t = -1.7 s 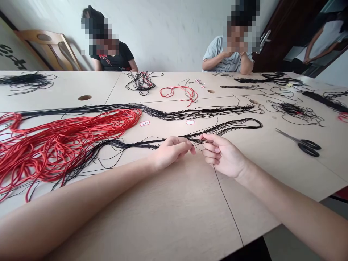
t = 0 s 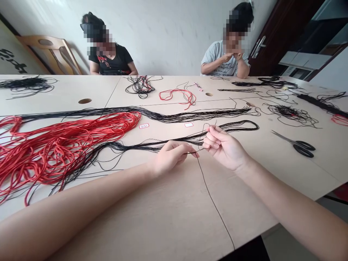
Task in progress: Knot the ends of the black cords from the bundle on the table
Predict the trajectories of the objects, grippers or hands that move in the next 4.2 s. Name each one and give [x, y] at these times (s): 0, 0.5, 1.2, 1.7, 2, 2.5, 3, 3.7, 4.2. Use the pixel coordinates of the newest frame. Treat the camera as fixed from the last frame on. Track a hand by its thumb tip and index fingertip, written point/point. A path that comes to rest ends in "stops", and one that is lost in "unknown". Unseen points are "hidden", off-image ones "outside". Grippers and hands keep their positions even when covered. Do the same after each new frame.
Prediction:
thin black cord: [196, 152] [194, 153] [189, 147] [191, 147] [191, 154] [194, 149] [197, 150] [194, 147] [192, 153]
left hand: [193, 147]/[199, 158] [196, 152]/[196, 157] [192, 141]/[187, 149] [193, 145]/[186, 155] [196, 149]/[190, 158] [197, 148]/[191, 157] [192, 143]/[195, 157] [188, 143]/[192, 149] [188, 149]/[189, 155]
right hand: [209, 128]/[213, 132] [210, 129]/[212, 134] [204, 131]/[193, 144] [191, 157]/[210, 163] [194, 169]/[208, 175] [200, 144]/[197, 162] [210, 128]/[203, 135] [210, 136]/[209, 139] [206, 136]/[207, 142]

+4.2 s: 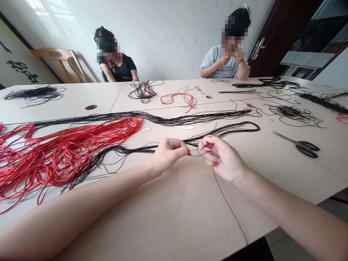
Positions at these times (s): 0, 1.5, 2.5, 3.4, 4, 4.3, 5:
thin black cord: [192, 154] [194, 150] [193, 143] [196, 149] [197, 152] [198, 157] [191, 147]
left hand: [189, 150]/[190, 156] [188, 148]/[184, 156] [187, 142]/[187, 149] [197, 150]/[198, 154] [200, 153]/[201, 156] [200, 155]/[198, 160] [191, 144]/[188, 149]
right hand: [206, 138]/[207, 144] [263, 151]/[270, 158] [200, 146]/[197, 128] [200, 151]/[198, 152] [199, 151]/[198, 153] [200, 154]/[199, 154] [222, 156]/[223, 160]

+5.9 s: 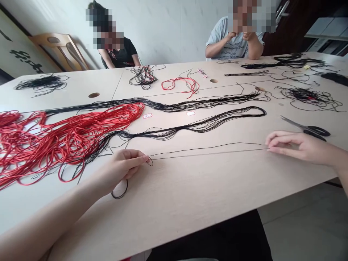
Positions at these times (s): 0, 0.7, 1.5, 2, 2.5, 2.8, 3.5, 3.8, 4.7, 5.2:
thin black cord: [151, 159] [151, 159] [152, 158] [152, 157] [152, 158] [153, 158] [160, 150] [163, 151] [162, 153] [163, 155]
left hand: [150, 157]/[150, 166] [151, 156]/[150, 165] [153, 154]/[151, 163] [154, 154]/[151, 163] [153, 157]/[152, 164] [155, 156]/[153, 164] [157, 149]/[159, 154] [160, 150]/[162, 154] [158, 152]/[160, 157] [161, 153]/[161, 161]
right hand: [272, 153]/[273, 153] [260, 126]/[259, 125] unknown

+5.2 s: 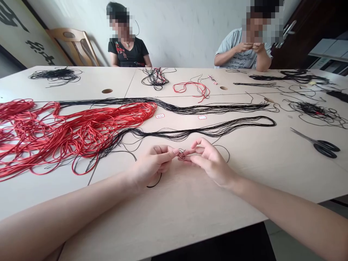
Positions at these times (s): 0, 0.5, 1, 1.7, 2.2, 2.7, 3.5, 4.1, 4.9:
thin black cord: [181, 154] [181, 154] [181, 155] [182, 156] [181, 154] [181, 154] [178, 153] [176, 150] [185, 170]
left hand: [180, 151]/[178, 159] [181, 152]/[179, 160] [183, 153]/[178, 159] [183, 152]/[178, 159] [181, 151]/[176, 158] [180, 150]/[175, 158] [175, 149]/[174, 151] [174, 146]/[173, 149] [190, 167]/[182, 173]
right hand: [190, 157]/[194, 150] [187, 162]/[190, 155] [185, 164]/[188, 156] [240, 248]/[237, 253] [232, 239]/[236, 237] [183, 160]/[197, 173] [175, 185]/[187, 191] [187, 164]/[183, 155] [190, 155]/[188, 159]

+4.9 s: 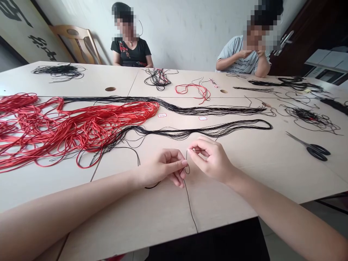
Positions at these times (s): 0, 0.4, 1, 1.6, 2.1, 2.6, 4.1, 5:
thin black cord: [186, 166] [187, 170] [188, 175] [181, 154] [183, 160] [185, 159] [186, 160] [185, 162]
left hand: [191, 163]/[184, 169] [193, 173]/[186, 175] [192, 181]/[185, 184] [182, 148]/[179, 156] [187, 158]/[183, 166] [188, 159]/[185, 166] [186, 158]/[185, 165] [185, 161]/[183, 166]
right hand: [192, 152]/[190, 156] [193, 150]/[191, 154] [198, 142]/[195, 144] [182, 166]/[192, 173] [189, 162]/[183, 147] [188, 162]/[186, 161] [192, 162]/[188, 162] [191, 166]/[202, 175]

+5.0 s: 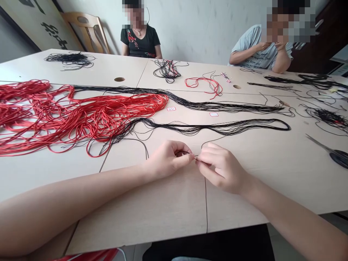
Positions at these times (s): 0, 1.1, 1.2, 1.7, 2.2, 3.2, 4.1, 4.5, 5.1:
thin black cord: [196, 158] [194, 158] [193, 158] [193, 149] [194, 149] [193, 161] [190, 158] [190, 161] [185, 142]
left hand: [196, 156]/[193, 162] [194, 156]/[192, 161] [193, 158]/[192, 163] [194, 148]/[191, 154] [193, 148]/[191, 154] [190, 161]/[191, 166] [188, 159]/[189, 164] [186, 160]/[186, 166] [183, 142]/[184, 147]
right hand: [202, 162]/[213, 172] [199, 158]/[208, 165] [200, 159]/[214, 169] [207, 150]/[208, 147] [201, 145]/[212, 161] [201, 164]/[200, 167] [203, 142]/[226, 152] [207, 157]/[234, 158] [202, 155]/[199, 149]

